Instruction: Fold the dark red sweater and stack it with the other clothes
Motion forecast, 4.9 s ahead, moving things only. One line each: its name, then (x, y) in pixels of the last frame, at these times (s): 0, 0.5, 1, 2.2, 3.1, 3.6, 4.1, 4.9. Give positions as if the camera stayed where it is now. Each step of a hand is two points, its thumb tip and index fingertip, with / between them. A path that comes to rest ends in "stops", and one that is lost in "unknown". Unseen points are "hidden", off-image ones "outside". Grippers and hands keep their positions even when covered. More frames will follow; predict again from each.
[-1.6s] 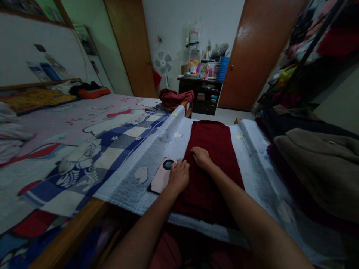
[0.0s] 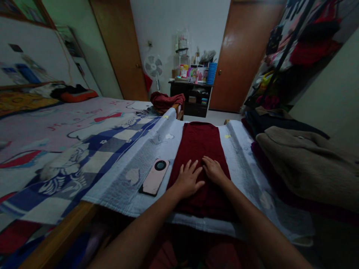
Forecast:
left hand: (202, 183)/(202, 169) (205, 191)/(204, 174) (203, 149)/(205, 147) (209, 149)/(207, 143) unknown
right hand: (204, 165)/(201, 159) (201, 156)/(203, 149) (205, 154)/(204, 147) (213, 149)/(214, 146) (208, 134)/(212, 131) (207, 133)/(212, 130) (212, 134)/(213, 130) (212, 130)/(212, 131)

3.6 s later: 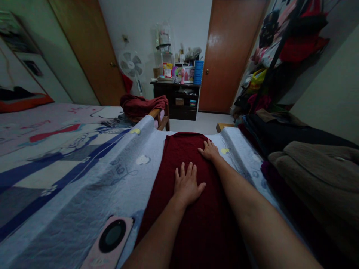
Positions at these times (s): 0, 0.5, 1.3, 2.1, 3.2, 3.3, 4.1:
right hand: (198, 148)/(204, 142) (204, 150)/(205, 144) (205, 145)/(204, 145) (205, 157)/(204, 150) (185, 183)/(185, 169) stops

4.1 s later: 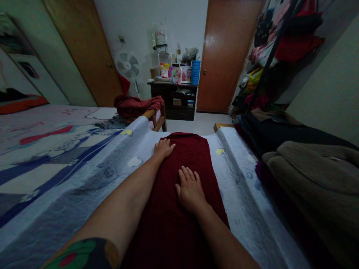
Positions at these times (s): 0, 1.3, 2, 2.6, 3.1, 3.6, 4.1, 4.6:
left hand: (175, 144)/(170, 142) (175, 151)/(172, 147) (170, 166)/(169, 157) (176, 214)/(171, 193) (179, 219)/(171, 194) (173, 222)/(170, 199) outside/(176, 227) outside/(179, 250)

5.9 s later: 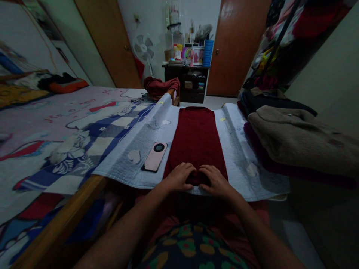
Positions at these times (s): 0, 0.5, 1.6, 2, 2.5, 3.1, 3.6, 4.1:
dark red sweater: (196, 142) (196, 142) (197, 140) (197, 137) (196, 137) (196, 144) (194, 136) (203, 126)
left hand: (192, 187)/(197, 174) (190, 181)/(196, 173) (187, 168)/(191, 163) (189, 162)/(191, 161) (187, 167)/(193, 164) (199, 143)/(205, 141) (193, 129)/(197, 129) unknown
right hand: (202, 186)/(197, 172) (199, 187)/(196, 167) (198, 171)/(195, 163) (197, 172)/(195, 158) (197, 171)/(191, 165) (202, 168)/(193, 162) (204, 136)/(199, 131) (204, 102)/(201, 101)

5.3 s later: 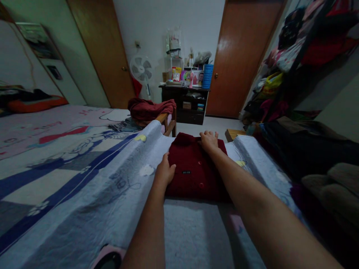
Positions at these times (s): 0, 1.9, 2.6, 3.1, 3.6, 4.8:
dark red sweater: (197, 169) hidden (222, 244) outside outside outside

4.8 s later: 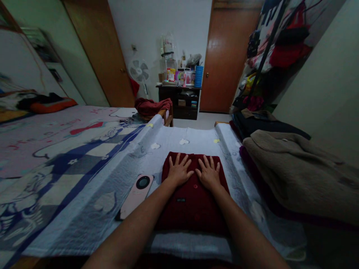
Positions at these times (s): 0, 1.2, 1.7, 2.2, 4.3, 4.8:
left hand: (194, 172)/(194, 161) (186, 159)/(183, 155) (183, 157)/(183, 150) (192, 171)/(189, 159) (178, 161)/(174, 162) (180, 161)/(178, 163)
right hand: (196, 169)/(199, 159) (207, 162)/(208, 158) (206, 160)/(208, 153) (195, 168)/(196, 158) (213, 170)/(213, 169) (212, 168)/(211, 170)

